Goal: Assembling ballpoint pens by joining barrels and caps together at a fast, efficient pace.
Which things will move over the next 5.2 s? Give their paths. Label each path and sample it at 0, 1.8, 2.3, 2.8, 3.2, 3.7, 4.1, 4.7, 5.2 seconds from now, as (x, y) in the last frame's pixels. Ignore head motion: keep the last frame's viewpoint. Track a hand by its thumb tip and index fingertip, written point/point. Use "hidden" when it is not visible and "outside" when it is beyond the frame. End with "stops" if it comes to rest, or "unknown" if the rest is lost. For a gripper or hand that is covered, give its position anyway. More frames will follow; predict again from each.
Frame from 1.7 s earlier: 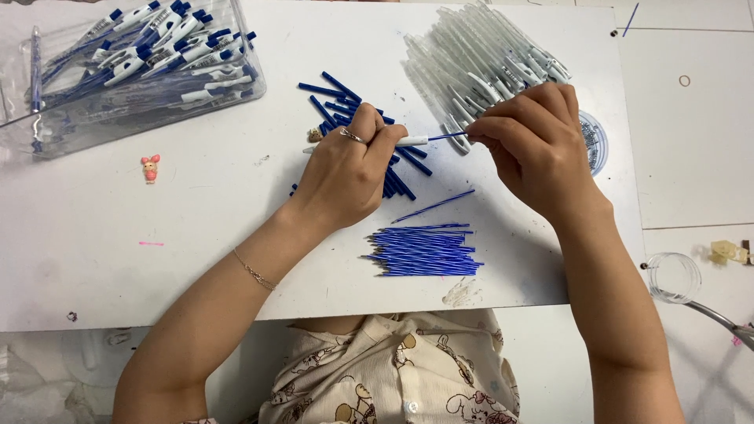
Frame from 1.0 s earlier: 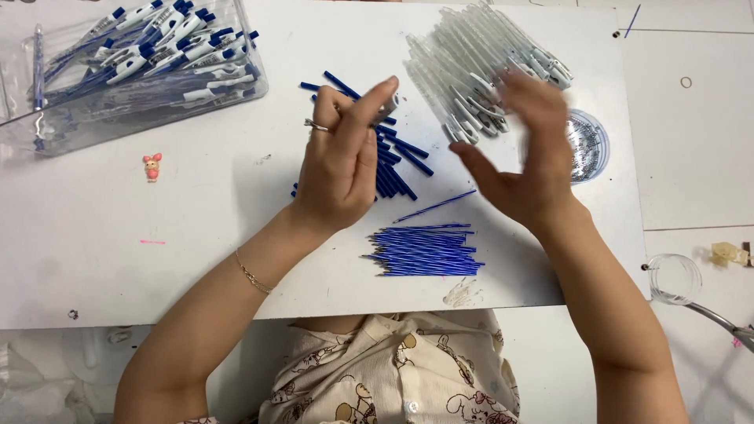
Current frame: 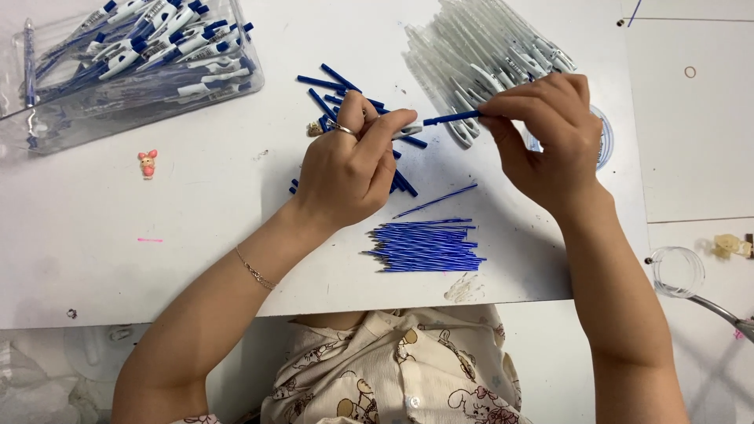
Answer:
clear pen barrel with white clip: (375, 140) (436, 170) (436, 171) (416, 174) (412, 175) hidden hidden hidden hidden
thin blue ink refill: (436, 200) (436, 200) (436, 200) (436, 200) (436, 200) (436, 200) (436, 200) (417, 170) (411, 170)
right hand: (486, 108)/(485, 114) (463, 161)/(470, 162) (480, 159)/(484, 166) (459, 157)/(464, 166) (447, 159)/(447, 165) (439, 148)/(435, 144) (469, 163)/(460, 158) (440, 167)/(436, 167) (424, 162)/(425, 166)

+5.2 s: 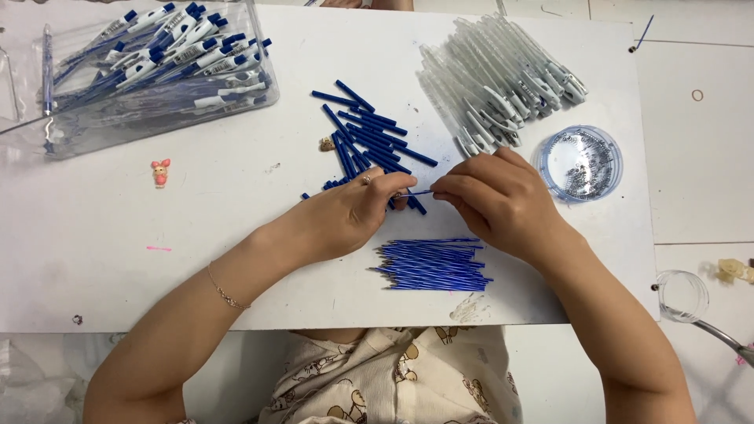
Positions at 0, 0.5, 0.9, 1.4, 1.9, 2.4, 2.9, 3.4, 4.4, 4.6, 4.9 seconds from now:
thin blue ink refill: (424, 192) (429, 200) (445, 179) (461, 156) (461, 161) (458, 201) (451, 166) hidden hidden hidden hidden
clear pen barrel with white clip: hidden hidden hidden (448, 121) (442, 129) (411, 196) (385, 165) (391, 180) (371, 149) (374, 151) (386, 162)
left hand: (372, 200)/(408, 184) (380, 211)/(419, 202) (398, 213)/(401, 199) (401, 213)/(410, 204) (391, 205)/(406, 194) (396, 183)/(416, 175) (375, 158)/(398, 147) (386, 173)/(409, 164) (363, 147)/(379, 137) (364, 148)/(382, 138) (379, 160)/(392, 148)
right hand: (437, 184)/(438, 188) (435, 196)/(436, 200) (448, 175)/(443, 173) (472, 154)/(470, 155) (473, 163)/(470, 158) (440, 203)/(438, 201) (471, 160)/(465, 161) (456, 174)/(447, 178) (486, 133)/(478, 146) (491, 129)/(482, 144) (470, 149)/(468, 161)

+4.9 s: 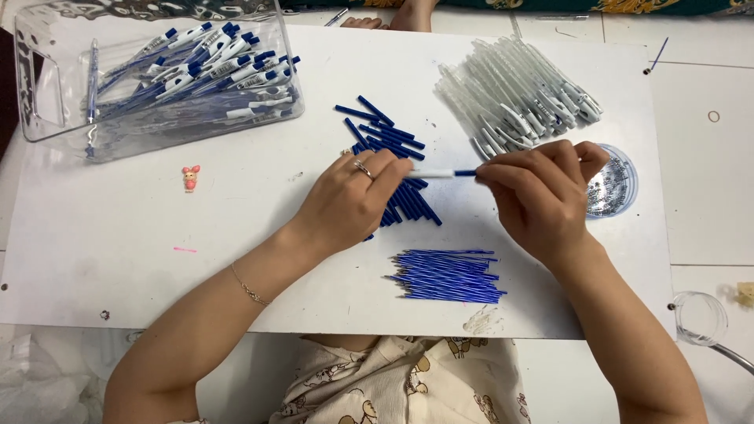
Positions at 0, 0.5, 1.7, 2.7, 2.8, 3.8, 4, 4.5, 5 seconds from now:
clear pen barrel with white clip: (401, 174) (326, 97) hidden hidden hidden hidden hidden hidden hidden
dark blue plunger tube: (463, 173) (375, 103) hidden hidden hidden hidden hidden hidden hidden
clear pen barrel with white clip: hidden hidden hidden hidden hidden (461, 128) (461, 136) (414, 182) (410, 176)
left hand: (393, 173)/(406, 161) (300, 90)/(314, 80) (382, 194)/(397, 180) (383, 205)/(391, 194) (385, 198)/(392, 192) (367, 176)/(374, 187) (372, 177)/(378, 187) (401, 167)/(395, 183) (392, 187)/(397, 195)
right hand: (482, 164)/(480, 175) (468, 167)/(488, 134) (595, 193)/(587, 178) (604, 151)/(605, 131) (592, 145)/(595, 125) (492, 167)/(493, 157) (491, 169)/(489, 161) (467, 175)/(459, 170) (498, 158)/(475, 153)

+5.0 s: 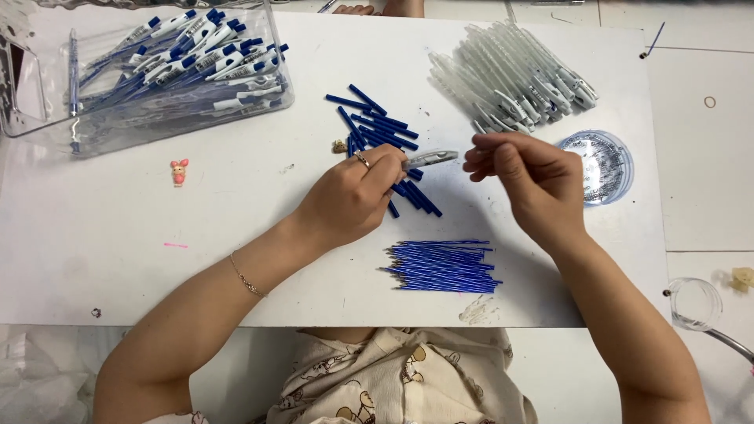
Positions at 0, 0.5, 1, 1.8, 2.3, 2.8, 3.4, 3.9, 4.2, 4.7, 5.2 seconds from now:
clear pen barrel with white clip: (408, 164) (416, 172) (408, 163) (396, 154) (398, 157) (406, 166) (407, 159) (422, 187) (405, 159) (410, 172) (416, 178)
thin blue ink refill: hidden hidden hidden (470, 163) (475, 156) (455, 164) (457, 150) hidden hidden hidden hidden
dark blue plunger tube: hidden hidden hidden hidden hidden hidden hidden hidden (476, 176) (491, 159) (486, 172)
left hand: (389, 175)/(395, 182) (396, 184)/(402, 190) (391, 175)/(397, 182) (382, 160)/(388, 163) (386, 159)/(389, 166) (388, 168)/(395, 175) (390, 168)/(397, 169) (411, 185)/(415, 201) (397, 168)/(417, 145) (405, 178)/(424, 156) (408, 179)/(435, 173)
right hand: (498, 143)/(474, 139) (482, 151)/(463, 142) (446, 196)/(449, 178) (498, 160)/(492, 165) (514, 153)/(510, 158) (464, 166)/(464, 162) (433, 206)/(435, 184) (420, 216)/(416, 212) (507, 178)/(499, 171) (520, 154)/(508, 148) (502, 148)/(494, 186)

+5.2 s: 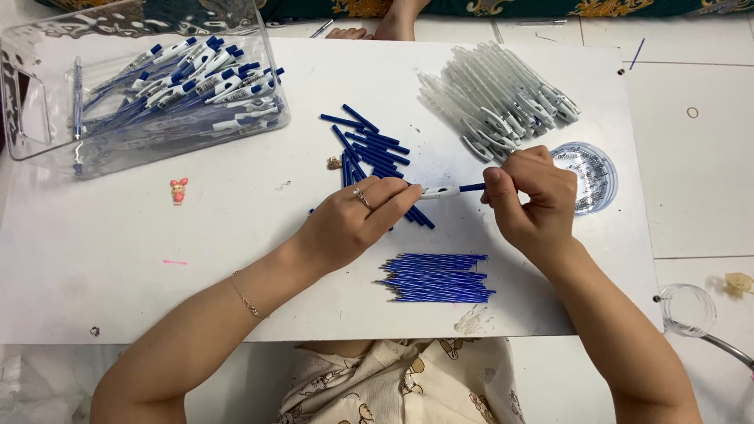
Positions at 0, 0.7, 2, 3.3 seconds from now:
dark blue plunger tube: (474, 187) (458, 183) (455, 189) hidden
left hand: (400, 196)/(425, 189) (390, 189)/(409, 172) (387, 180)/(404, 175) (355, 186)/(374, 170)
right hand: (487, 165)/(482, 201) (473, 171)/(467, 178) (449, 193)/(455, 179) (548, 173)/(557, 158)

